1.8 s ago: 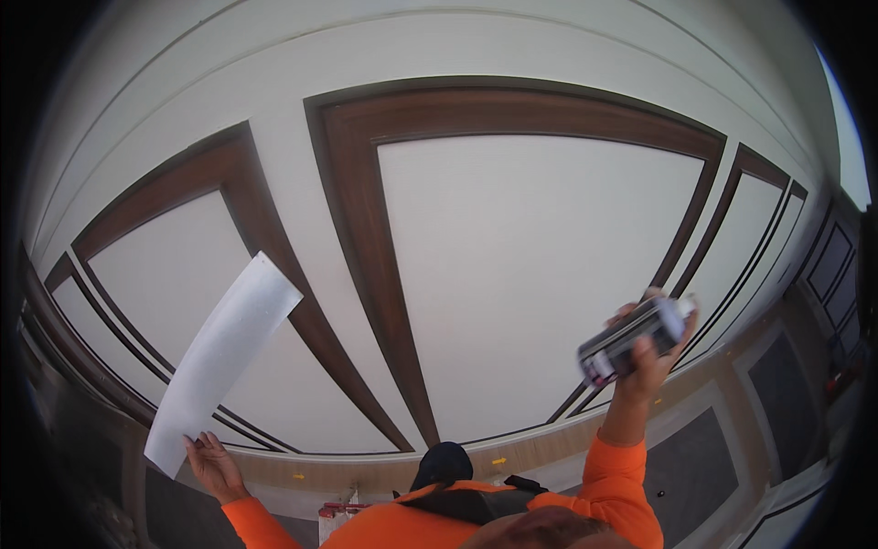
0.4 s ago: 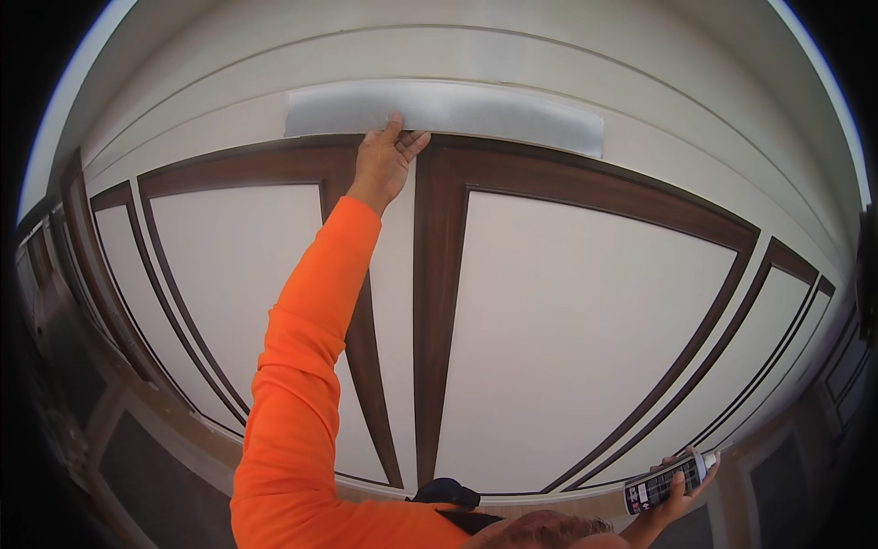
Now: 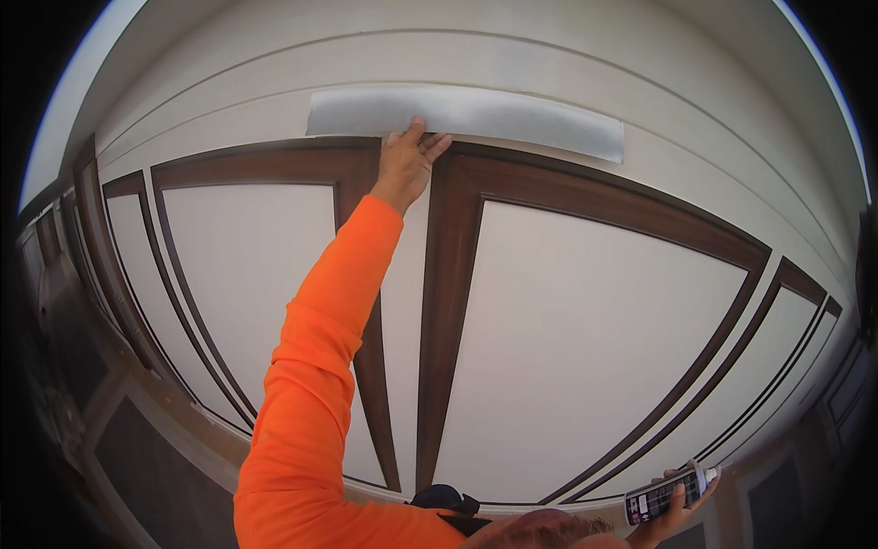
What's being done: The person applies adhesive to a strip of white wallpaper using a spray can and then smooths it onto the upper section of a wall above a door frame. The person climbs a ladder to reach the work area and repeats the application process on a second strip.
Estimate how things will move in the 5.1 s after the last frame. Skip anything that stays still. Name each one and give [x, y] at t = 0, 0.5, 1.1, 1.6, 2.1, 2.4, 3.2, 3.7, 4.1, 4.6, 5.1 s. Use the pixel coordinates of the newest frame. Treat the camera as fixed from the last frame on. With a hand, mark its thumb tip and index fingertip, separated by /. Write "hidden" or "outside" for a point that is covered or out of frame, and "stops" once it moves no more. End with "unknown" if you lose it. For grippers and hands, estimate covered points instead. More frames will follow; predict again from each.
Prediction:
black aerosol spray can: [668, 494] [666, 488] [665, 491] [668, 492] [672, 479] [686, 403] [594, 196] [568, 185] [530, 175] [538, 164] [539, 157]
left hand: [416, 116]/[417, 126] [420, 111]/[422, 120] [421, 108]/[422, 115] [422, 108]/[422, 114] [421, 108]/[422, 111] [427, 107]/[427, 111] stops
right hand: [682, 482]/[717, 465] [681, 477]/[715, 461] [680, 479]/[714, 462] [680, 480]/[716, 463] [685, 469]/[726, 446] [685, 392]/[748, 360] [573, 168]/[614, 120] [547, 162]/[584, 110] [510, 156]/[537, 103] [518, 141]/[551, 95] [524, 130]/[562, 91]

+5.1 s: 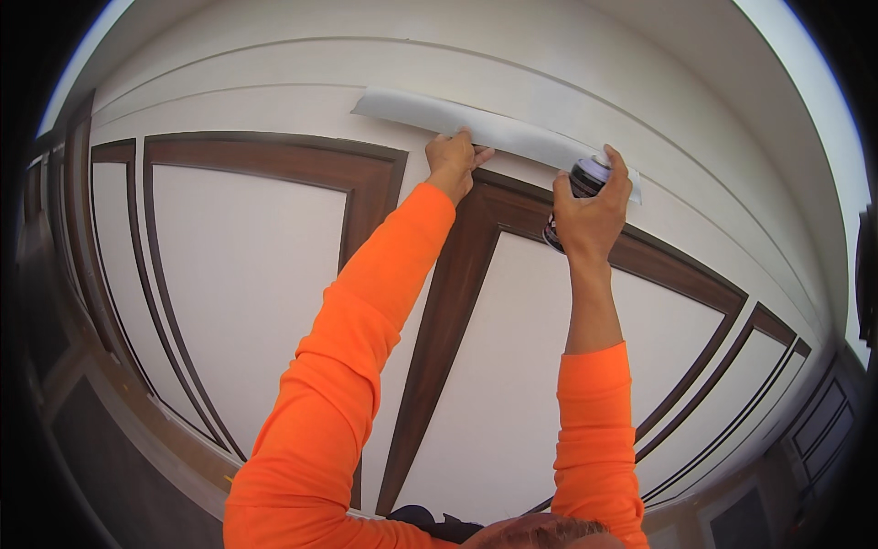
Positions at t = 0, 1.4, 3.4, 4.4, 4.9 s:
black aerosol spray can: [578, 202] [544, 190] [611, 153] [609, 133] [537, 91]
right hand: [568, 175]/[609, 146] [533, 172]/[571, 132] [601, 126]/[639, 99] [601, 107]/[640, 83] [525, 74]/[554, 33]

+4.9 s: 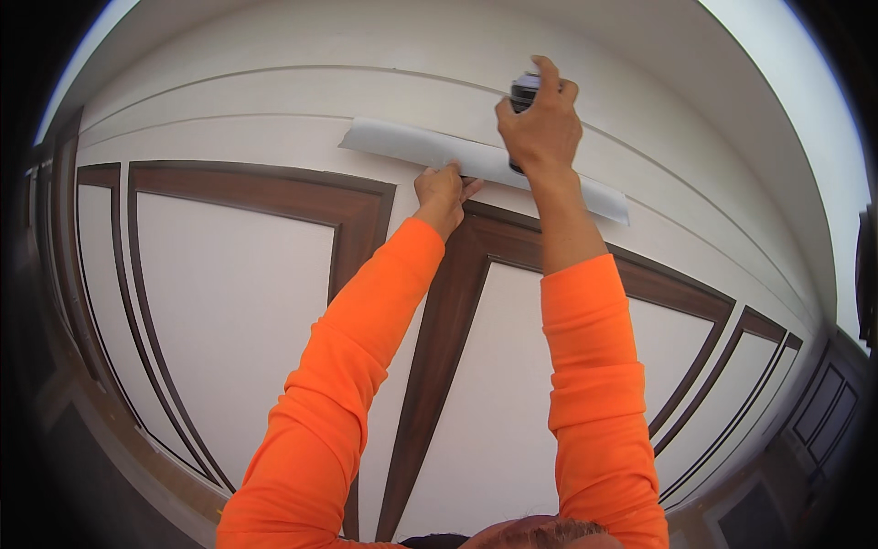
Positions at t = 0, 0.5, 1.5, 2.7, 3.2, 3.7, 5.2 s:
black aerosol spray can: [524, 121] [584, 132] [519, 84] [560, 74] [627, 124] [567, 105] [590, 168]
right hand: [512, 103]/[540, 61] [572, 110]/[605, 78] [507, 69]/[534, 28] [547, 58]/[576, 23] [618, 103]/[649, 78] [555, 87]/[588, 52] [583, 143]/[620, 120]

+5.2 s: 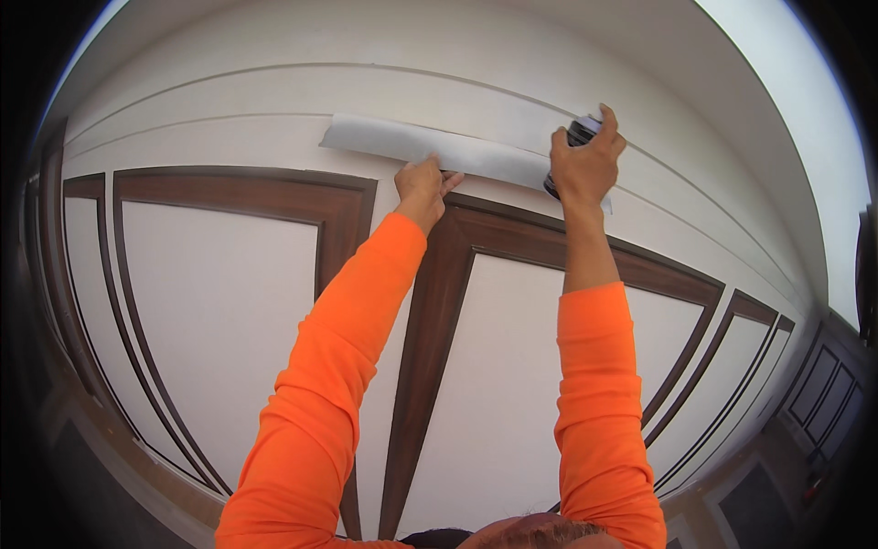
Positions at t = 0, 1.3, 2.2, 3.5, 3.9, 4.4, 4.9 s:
black aerosol spray can: [572, 155] [475, 136] [565, 184] [463, 181] [562, 221] [552, 154] [563, 92]
right hand: [564, 130]/[601, 107] [457, 123]/[489, 80] [556, 162]/[591, 136] [452, 176]/[483, 134] [555, 200]/[589, 175] [540, 137]/[574, 100] [551, 75]/[583, 44]

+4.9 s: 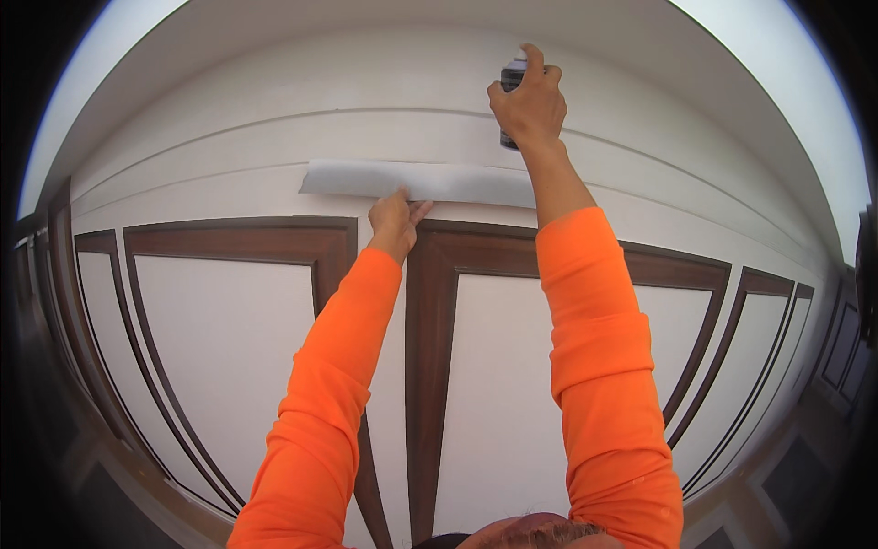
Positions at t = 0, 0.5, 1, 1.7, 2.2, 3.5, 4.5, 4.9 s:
long white-gray paper strip: [447, 183] [439, 184] [441, 183] [443, 183] [446, 183] [441, 182] [437, 178] [427, 175]
black aerosol spray can: [514, 103] [590, 105] [493, 88] [620, 158] [566, 151] [515, 179] [400, 125] [319, 117]
left hand: [404, 187]/[404, 189] [401, 189]/[399, 192] [403, 189]/[402, 192] [406, 188]/[405, 191] [405, 188]/[404, 190] [411, 186]/[412, 191] [416, 182]/[421, 188] [420, 179]/[426, 192]
right hand: [500, 88]/[525, 50] [580, 87]/[610, 62] [475, 73]/[500, 32] [611, 134]/[643, 109] [554, 134]/[582, 100] [498, 160]/[523, 114] [381, 115]/[379, 70] [296, 112]/[293, 69]

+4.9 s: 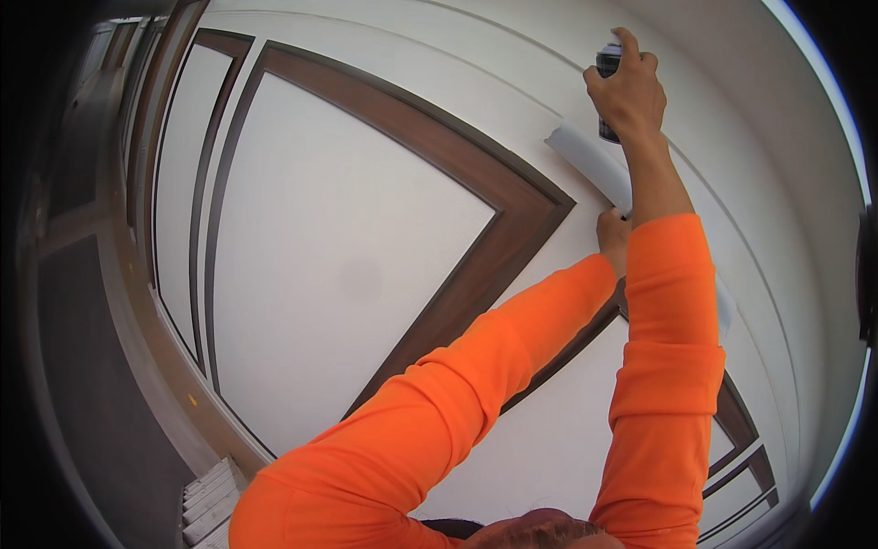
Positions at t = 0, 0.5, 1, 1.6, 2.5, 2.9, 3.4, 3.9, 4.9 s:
black aerosol spray can: [612, 91] [606, 92] [616, 93] [656, 119] [641, 151] [642, 147] [644, 149] [648, 159] [710, 187]
right hand: [594, 66]/[615, 28] [585, 61]/[608, 23] [602, 71]/[628, 35] [644, 93]/[672, 59] [630, 145]/[638, 101] [631, 141]/[640, 98] [631, 142]/[643, 97] [636, 148]/[649, 105] [707, 160]/[740, 142]

